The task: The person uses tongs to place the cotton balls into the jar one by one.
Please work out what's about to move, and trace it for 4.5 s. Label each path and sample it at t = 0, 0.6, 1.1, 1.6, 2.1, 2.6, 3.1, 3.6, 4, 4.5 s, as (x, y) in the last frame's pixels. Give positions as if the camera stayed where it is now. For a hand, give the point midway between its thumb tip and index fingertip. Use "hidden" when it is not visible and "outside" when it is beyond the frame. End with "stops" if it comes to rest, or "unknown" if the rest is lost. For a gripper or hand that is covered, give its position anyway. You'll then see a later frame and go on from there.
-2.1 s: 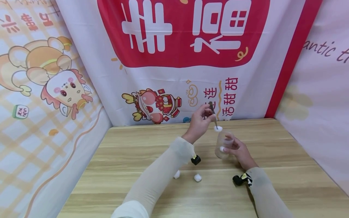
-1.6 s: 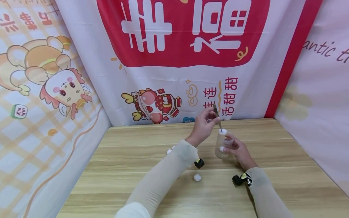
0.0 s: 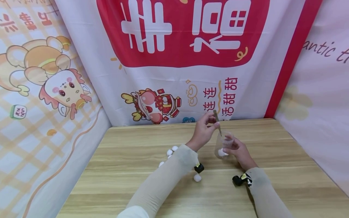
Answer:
metal tweezers: (218, 122) (213, 123) (208, 125) (203, 129) (200, 135) (196, 139) (193, 144) (191, 150) (190, 153) (191, 158)
left hand: (216, 119) (211, 119) (206, 122) (201, 126) (198, 131) (194, 136) (191, 141) (189, 146) (188, 150) (189, 155)

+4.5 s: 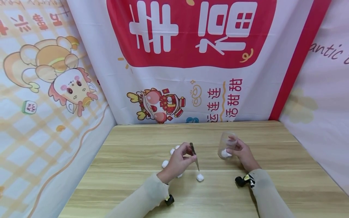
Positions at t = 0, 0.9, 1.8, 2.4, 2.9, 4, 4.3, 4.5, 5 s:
metal tweezers: (195, 156) (196, 162) (198, 164) (197, 163) (195, 158) (199, 147) (202, 144) (203, 141) (205, 137)
white cotton ball: (200, 177) (200, 177) (200, 179) (200, 178) (199, 174) (203, 162) (206, 158) (206, 156) (208, 151)
left hand: (193, 153) (195, 159) (197, 162) (195, 161) (194, 156) (199, 146) (201, 142) (202, 140) (204, 135)

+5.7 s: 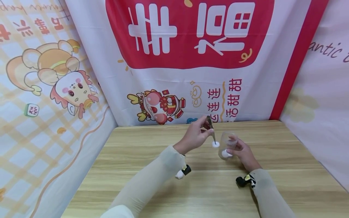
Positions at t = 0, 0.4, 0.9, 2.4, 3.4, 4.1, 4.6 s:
metal tweezers: (212, 129) (216, 127) (224, 122) (226, 125) (221, 126) (218, 126) (215, 128)
white cotton ball: (216, 144) (219, 141) (228, 138) (228, 139) (224, 147) stops
left hand: (211, 128) (214, 125) (223, 121) (225, 123) (219, 123) (217, 123) (213, 125)

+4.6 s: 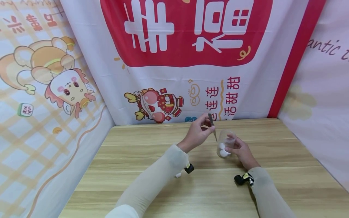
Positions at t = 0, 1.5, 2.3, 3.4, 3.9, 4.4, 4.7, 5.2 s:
metal tweezers: (213, 127) (199, 138) (192, 142) (180, 148) (178, 152) (174, 152) (174, 155) (174, 159)
left hand: (212, 124) (197, 136) (189, 139) (178, 145) (175, 149) (172, 150) (172, 152) (173, 156)

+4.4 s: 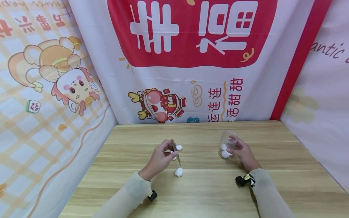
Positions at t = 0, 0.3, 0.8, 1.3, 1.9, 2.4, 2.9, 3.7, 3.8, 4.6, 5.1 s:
metal tweezers: (176, 152) (176, 155) (176, 158) (178, 160) (178, 160) (177, 155) (177, 146) (182, 141) (183, 141) (192, 137) (200, 134)
white cotton ball: (179, 173) (179, 173) (179, 173) (179, 173) (179, 173) (178, 170) (180, 160) (185, 156) (186, 155) (195, 151) (203, 148)
left hand: (174, 149) (174, 151) (175, 155) (176, 157) (176, 158) (176, 153) (176, 144) (181, 140) (182, 140) (192, 135) (199, 131)

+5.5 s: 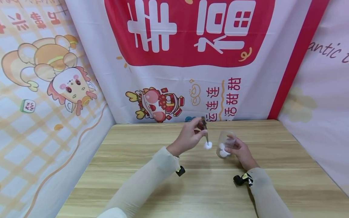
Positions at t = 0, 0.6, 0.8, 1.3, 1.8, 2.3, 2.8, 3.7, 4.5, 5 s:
metal tweezers: (206, 130) (210, 127) (212, 126) (217, 125) (219, 123) (221, 122) (223, 121) (224, 123) (222, 124) (221, 124)
white cotton ball: (208, 145) (212, 142) (214, 141) (220, 139) (222, 138) (223, 136) (225, 135) (225, 137) hidden hidden
left hand: (204, 129) (208, 126) (211, 125) (216, 123) (218, 122) (220, 119) (222, 119) (223, 122) (221, 122) (220, 122)

